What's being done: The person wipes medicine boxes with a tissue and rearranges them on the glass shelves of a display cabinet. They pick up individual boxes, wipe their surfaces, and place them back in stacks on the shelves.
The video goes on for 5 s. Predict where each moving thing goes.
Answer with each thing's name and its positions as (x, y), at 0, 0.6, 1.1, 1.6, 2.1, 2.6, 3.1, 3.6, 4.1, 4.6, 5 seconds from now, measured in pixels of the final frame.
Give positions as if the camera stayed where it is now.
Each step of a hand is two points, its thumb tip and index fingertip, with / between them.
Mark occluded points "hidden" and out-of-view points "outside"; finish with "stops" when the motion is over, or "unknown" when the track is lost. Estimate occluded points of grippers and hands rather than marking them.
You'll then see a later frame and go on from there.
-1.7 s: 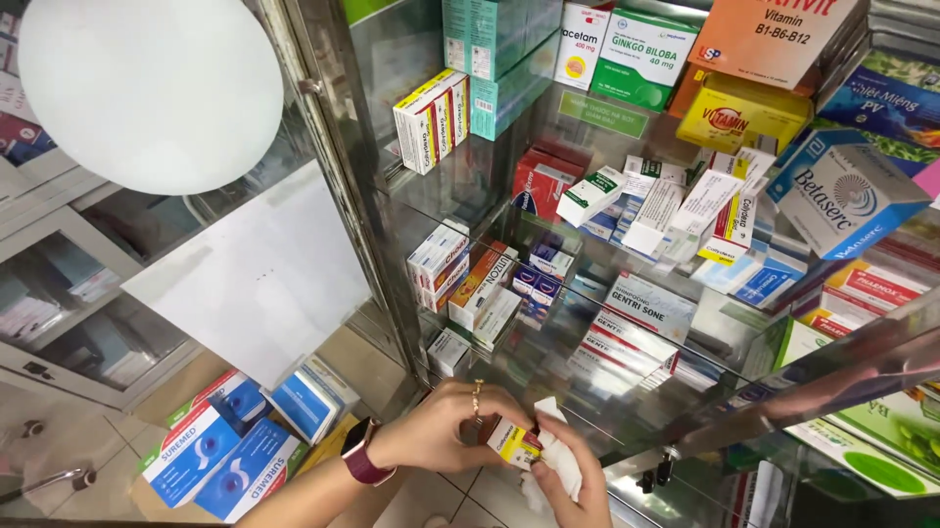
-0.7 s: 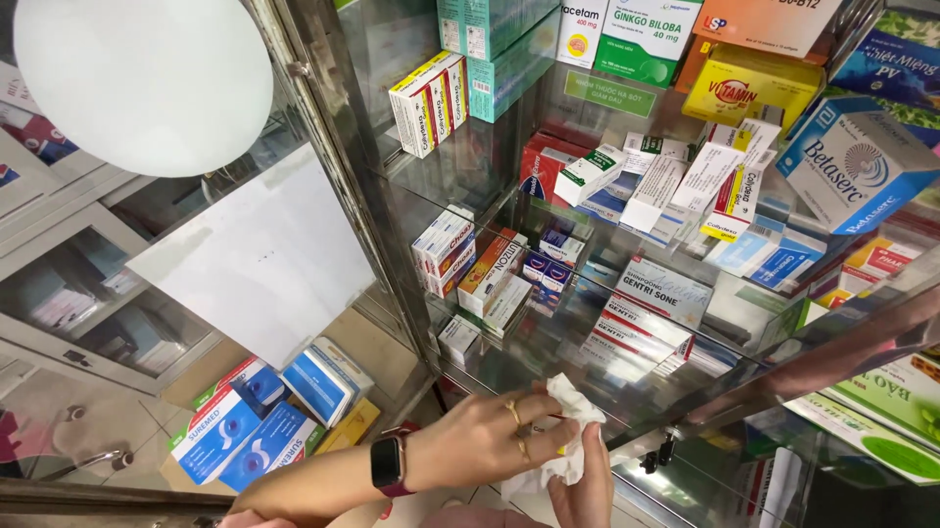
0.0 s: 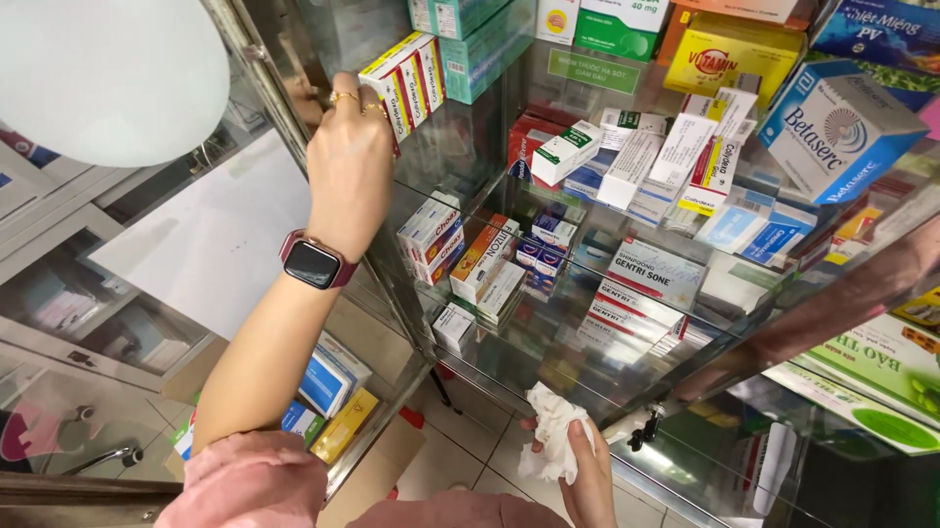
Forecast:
crumpled white tissue: (554, 434) (557, 433) (551, 442) (563, 435) (577, 411) (546, 408) (569, 398) (569, 383) (560, 395) (542, 398) (537, 419)
white and yellow Colydexa box: (629, 170) (629, 170) (629, 170) (563, 337) (538, 419) (522, 405) (519, 425) (532, 441) (523, 396) stops
left hand: (368, 137)/(362, 105) (361, 134)/(363, 76) (674, 219)/(644, 152) (554, 376)/(553, 315) (518, 451)/(556, 379) (521, 432)/(535, 360) (514, 472)/(534, 383) (530, 481)/(545, 396) (527, 428)/(521, 355) (527, 425)/(530, 368) (524, 437)/(522, 361)
right hand: (576, 420)/(548, 400) (579, 420)/(550, 400) (575, 424)/(547, 409) (597, 419)/(581, 377) (581, 421)/(570, 364) (545, 421)/(567, 370) (561, 420)/(587, 362) (563, 404)/(570, 373) (561, 413)/(564, 368) (527, 398)/(541, 349) (530, 413)/(537, 376)

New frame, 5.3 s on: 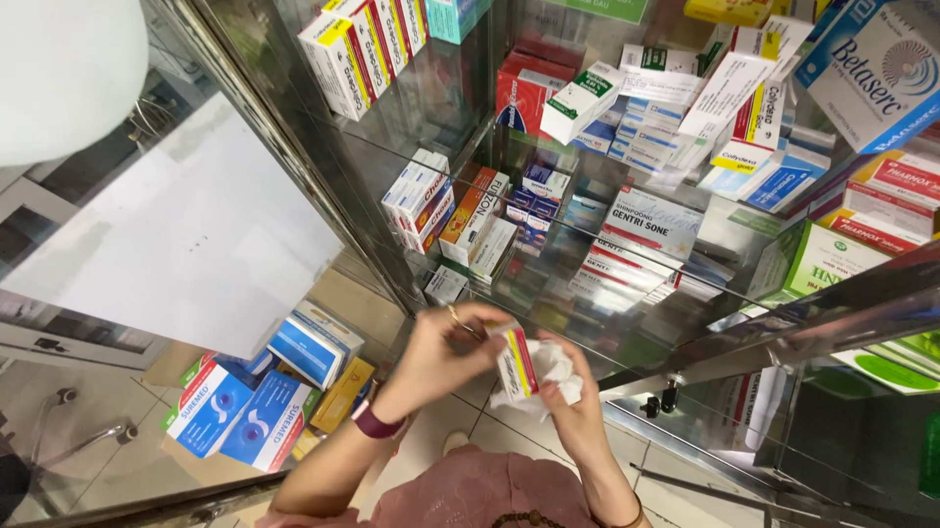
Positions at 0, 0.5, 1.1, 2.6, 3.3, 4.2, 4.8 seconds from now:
crumpled white tissue: (549, 377) (546, 386) (558, 385) (558, 385) (556, 391) (577, 399) (558, 405)
white and yellow Colydexa box: (515, 364) (485, 254) (442, 19) (429, 15) stops
white and yellow Colydexa box: (726, 97) (726, 97) (726, 97) (726, 97) (726, 97) (726, 97) (729, 56)
left hand: (500, 343)/(508, 320) (480, 275)/(463, 243) (459, 55)/(439, 0) (585, 356)/(575, 308) (531, 306)/(518, 264) (736, 318)/(722, 261) (742, 83)/(691, 73)
right hand: (540, 380)/(543, 340) (550, 382)/(548, 348) (561, 375)/(559, 346) (562, 373)/(561, 349) (555, 380)/(552, 358) (560, 383)/(561, 360) (560, 391)/(556, 366)

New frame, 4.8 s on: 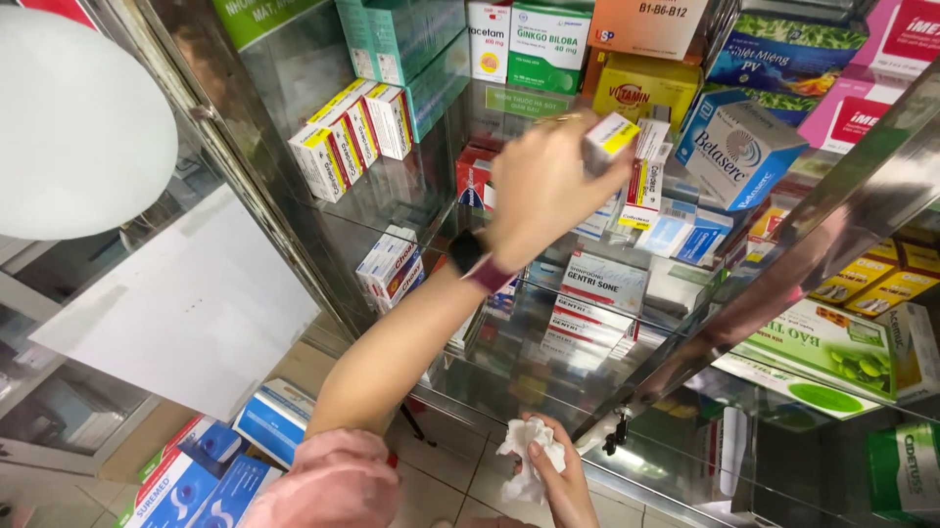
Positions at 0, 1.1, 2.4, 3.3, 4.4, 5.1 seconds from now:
crumpled white tissue: (530, 455) (560, 461) (585, 492) (594, 479) (561, 483) (527, 438)
white and yellow Colydexa box: (609, 142) (531, 453) (368, 150) (377, 129) (368, 145) (368, 145)
white and yellow Colydexa box: (642, 194) (642, 194) (642, 194) (642, 194) (561, 240) (511, 403)
left hand: (624, 161)/(590, 155) (542, 493)/(539, 438) (369, 155)/(360, 116) (385, 151)/(360, 106) (538, 290)/(525, 244) (503, 459)/(500, 426)
right hand: (531, 439)/(525, 416) (544, 468)/(541, 432) (595, 502)/(582, 451) (598, 485)/(591, 443) (567, 487)/(556, 447) (526, 457)/(540, 397)

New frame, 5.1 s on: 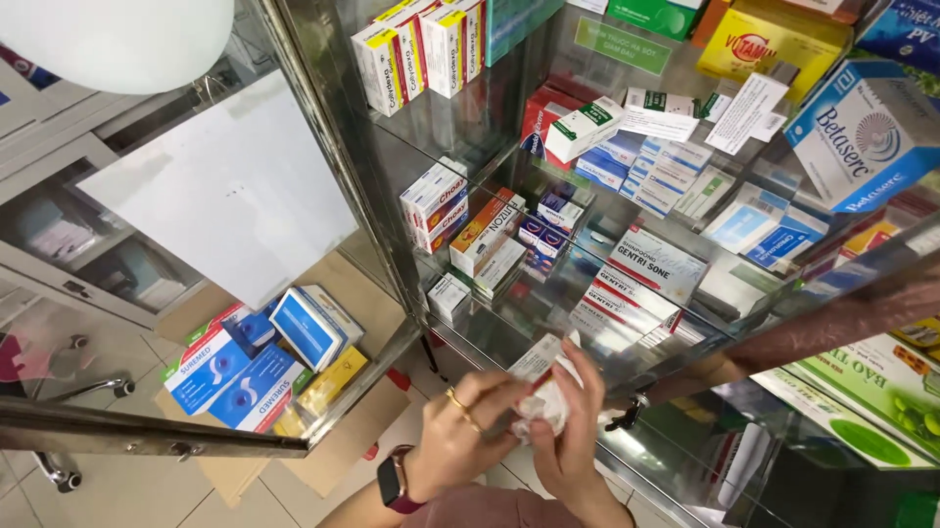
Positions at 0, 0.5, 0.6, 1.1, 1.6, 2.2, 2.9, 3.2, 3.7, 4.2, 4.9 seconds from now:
crumpled white tissue: (546, 405) (587, 400) (580, 398) (564, 403) (560, 440) (547, 439) (559, 437) (555, 438) (556, 446) (555, 448) (538, 415)
white and yellow Colydexa box: (538, 367) (534, 408) (527, 399) (531, 424) (552, 421) (420, 88) (422, 78) stops
white and yellow Colydexa box: (746, 113) (746, 113) (746, 113) (746, 113) (746, 113) (746, 113) (746, 113) (746, 113) (755, 117) (764, 121) (497, 343)
left hand: (516, 419)/(521, 386) (514, 440)/(524, 400) (520, 438)/(516, 382) (530, 442)/(506, 387) (528, 438)/(525, 396) (432, 88)/(411, 61) (442, 96)/(409, 34) (515, 101)/(493, 51) (781, 157)/(820, 61) (733, 133)/(785, 96) (476, 334)/(488, 296)
right hand: (541, 423)/(569, 368) (574, 387)/(584, 365) (565, 393)/(580, 371) (549, 412)/(544, 373) (600, 396)/(565, 386) (572, 402)/(542, 388) (586, 401)/(557, 387) (577, 403)/(548, 389) (579, 412)/(552, 400) (576, 416)/(550, 403) (569, 383)/(541, 368)

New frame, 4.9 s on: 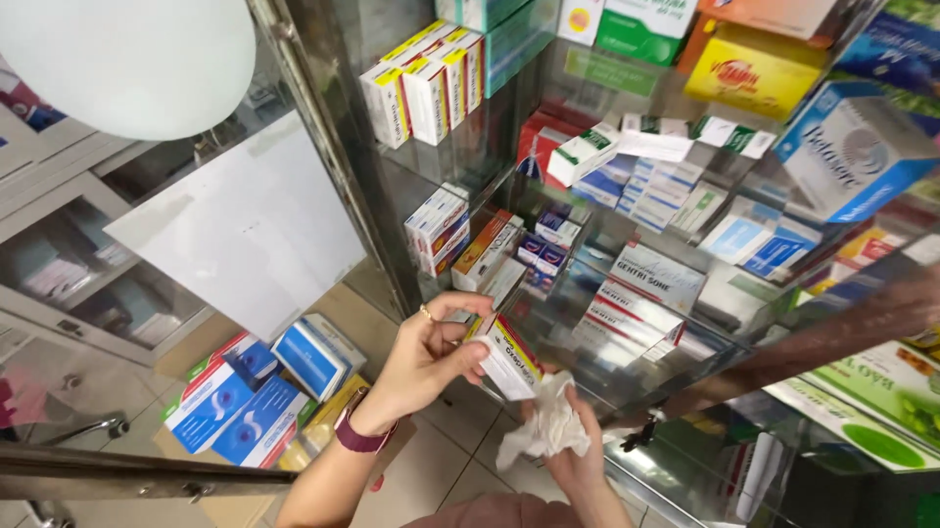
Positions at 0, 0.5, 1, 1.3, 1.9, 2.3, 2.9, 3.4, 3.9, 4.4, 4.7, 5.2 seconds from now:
crumpled white tissue: (546, 425) (546, 396) (531, 416) (522, 398) (507, 387) (497, 404) (513, 406) (508, 412) (511, 412) (527, 363) (542, 398) (534, 399)
white and yellow Colydexa box: (505, 356) (491, 372) (514, 402) (483, 363) (482, 357) (383, 185) (405, 113) (400, 118) stops
small white and green medicine box: (583, 154) (583, 154) (583, 154) (583, 154) (583, 154) (583, 154) (583, 154) (583, 154) (566, 208) (534, 401) (531, 402) (517, 392)
left hand: (484, 348)/(492, 309) (487, 397)/(488, 347) (515, 431)/(523, 381) (490, 373)/(476, 336) (474, 364)/(466, 324) (395, 201)/(364, 181) (413, 141)/(391, 84) (550, 179)/(530, 129) (548, 239)/(537, 205) (526, 434)/(534, 400) (525, 439)/(531, 401) (512, 418)/(515, 368)
right hand: (575, 391)/(546, 377) (562, 392)/(574, 356) (540, 372)/(522, 363) (530, 369)/(509, 364) (495, 383)/(495, 342) (489, 380)/(479, 359) (503, 387)/(496, 363) (501, 399)/(503, 365) (517, 398)/(518, 372) (572, 393)/(534, 331) (551, 405)/(532, 355) (524, 413)/(526, 347)

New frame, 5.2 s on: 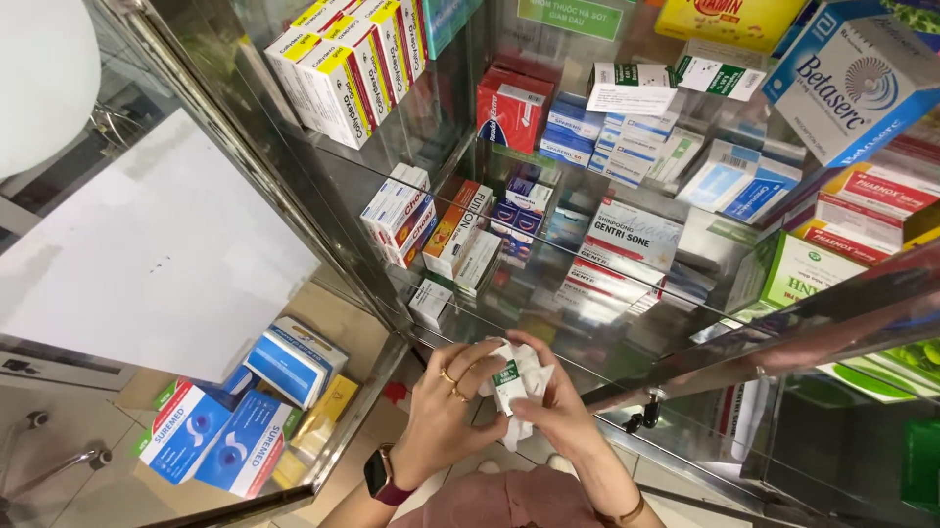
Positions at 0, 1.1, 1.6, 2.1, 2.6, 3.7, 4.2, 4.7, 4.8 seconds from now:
crumpled white tissue: (526, 387) (525, 379) (527, 390) (522, 401) (528, 406) (527, 403) (527, 388) (529, 375) (543, 366)
small white and green medicine box: (508, 384) (506, 379) (515, 369) outside outside outside hidden hidden hidden
small white and green medicine box: (632, 88) (632, 88) (632, 88) (632, 88) (632, 88) (661, 136) (500, 354) (490, 354) (485, 362)
left hand: (505, 413)/(503, 363) (503, 402)/(509, 360) (514, 396)/(513, 367) outside outside (603, 182)/(653, 94) (508, 382)/(490, 328) (486, 375)/(481, 329) (486, 383)/(481, 333)
right hand: (517, 404)/(513, 331) (513, 379)/(519, 330) (517, 389)/(523, 360) (527, 393)/(526, 361) (537, 398)/(527, 372) (534, 401)/(540, 341) (550, 357)/(529, 316) (551, 368)/(546, 310) (560, 366)/(556, 304)

